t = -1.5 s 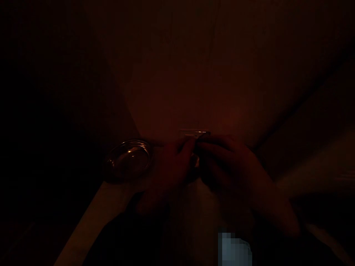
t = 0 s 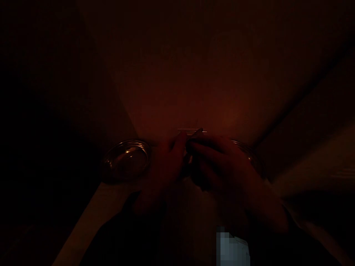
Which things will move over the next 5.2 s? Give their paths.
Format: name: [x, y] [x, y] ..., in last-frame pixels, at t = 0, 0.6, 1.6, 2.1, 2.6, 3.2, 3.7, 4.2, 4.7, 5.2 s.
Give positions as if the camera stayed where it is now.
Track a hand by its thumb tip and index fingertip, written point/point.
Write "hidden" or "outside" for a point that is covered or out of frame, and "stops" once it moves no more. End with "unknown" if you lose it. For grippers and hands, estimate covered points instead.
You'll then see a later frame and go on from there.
round steel bowl: [190, 155] [192, 156] [192, 154] [186, 148] [188, 150] [188, 151] [188, 153] [190, 156] [196, 155] [192, 155]
dark cleaning cloth: [200, 163] [203, 163] [207, 163] [194, 161] [195, 159] [198, 161] [198, 162] [198, 163] [208, 164] [204, 164]
left hand: [189, 129]/[193, 142] [192, 134]/[194, 145] [188, 135]/[189, 138] [181, 130]/[182, 134] [180, 129]/[182, 143] [181, 126]/[184, 146] [184, 127]/[187, 149] [189, 135]/[194, 138] [190, 133]/[189, 144] [187, 132]/[189, 141]
right hand: [200, 157]/[189, 144] [204, 154]/[193, 142] [210, 147]/[201, 136] [193, 165]/[181, 154] [195, 158]/[185, 146] [196, 156]/[186, 143] [196, 156]/[186, 145] [198, 154]/[189, 142] [210, 141]/[202, 133] [203, 148]/[196, 136]

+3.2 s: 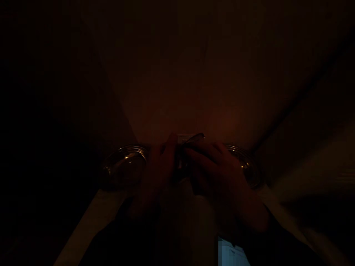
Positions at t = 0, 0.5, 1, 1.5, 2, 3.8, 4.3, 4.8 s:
round steel bowl: [186, 157] [185, 159] [188, 161] [193, 160] [190, 161] [187, 156] [189, 157] [189, 158]
dark cleaning cloth: [195, 166] [195, 167] [195, 169] [205, 169] [201, 169] [201, 166] [205, 167] [204, 168]
left hand: [178, 133]/[182, 151] [182, 133]/[185, 155] [186, 141]/[191, 144] [187, 139]/[187, 150] [185, 139]/[187, 147] [177, 133]/[182, 145] [179, 135]/[181, 143] [181, 137]/[181, 150]
right hand: [193, 161]/[184, 149] [193, 162]/[184, 151] [196, 160]/[187, 148] [207, 147]/[200, 138] [200, 153]/[193, 142] [202, 157]/[193, 141] [207, 149]/[200, 136] [208, 147]/[201, 137]

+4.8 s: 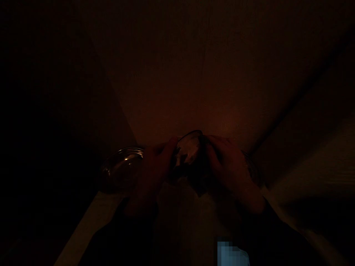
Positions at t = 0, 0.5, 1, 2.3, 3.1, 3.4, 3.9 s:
dark cleaning cloth: [202, 168] [203, 167] [200, 167] [204, 162] [192, 160] [190, 162] [195, 165]
left hand: [179, 136]/[179, 150] [182, 135]/[183, 154] [183, 136]/[184, 151] [179, 138]/[183, 141] [174, 137]/[180, 141] [177, 138]/[180, 141] [180, 135]/[181, 144]
right hand: [206, 147]/[199, 137] [203, 148]/[197, 138] [202, 150]/[193, 139] [207, 151]/[200, 135] [193, 163]/[182, 149] [187, 170]/[176, 159] [195, 162]/[185, 149]

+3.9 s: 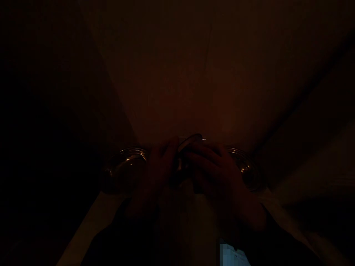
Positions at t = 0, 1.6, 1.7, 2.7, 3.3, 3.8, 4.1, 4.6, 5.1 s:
dark cleaning cloth: [196, 168] [219, 169] [213, 166] [201, 163] [198, 165] [231, 145] [204, 157] [207, 154] [215, 148]
right hand: [196, 165]/[186, 151] [223, 146]/[213, 134] [216, 152]/[205, 136] [205, 155]/[195, 142] [198, 162]/[191, 142] [228, 143]/[230, 125] [200, 159]/[199, 139] [206, 153]/[203, 135] [212, 146]/[207, 139]

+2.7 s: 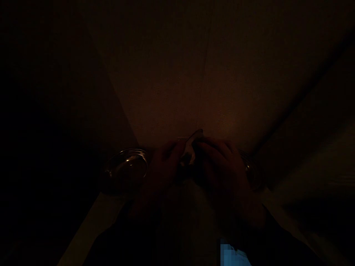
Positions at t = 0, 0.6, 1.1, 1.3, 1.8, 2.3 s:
dark cleaning cloth: [201, 164] [198, 166] [230, 146] [204, 159] [207, 155] [215, 149]
left hand: [186, 140]/[188, 144] [179, 142]/[184, 142] [179, 143]/[183, 144] [185, 141]/[188, 147] [182, 139]/[184, 147] [179, 139]/[180, 147]
right hand: [205, 156]/[195, 143] [198, 163]/[191, 143] [228, 144]/[230, 126] [200, 160]/[199, 140] [206, 154]/[203, 136] [211, 147]/[207, 140]

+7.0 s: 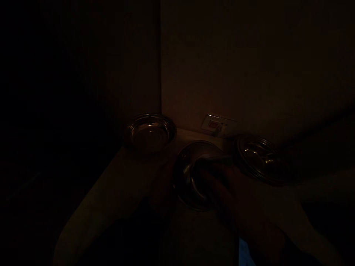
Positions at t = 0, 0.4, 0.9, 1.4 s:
right hand: [212, 190]/[198, 176] [211, 186]/[195, 174] [206, 184]/[188, 171] [204, 181]/[189, 170]

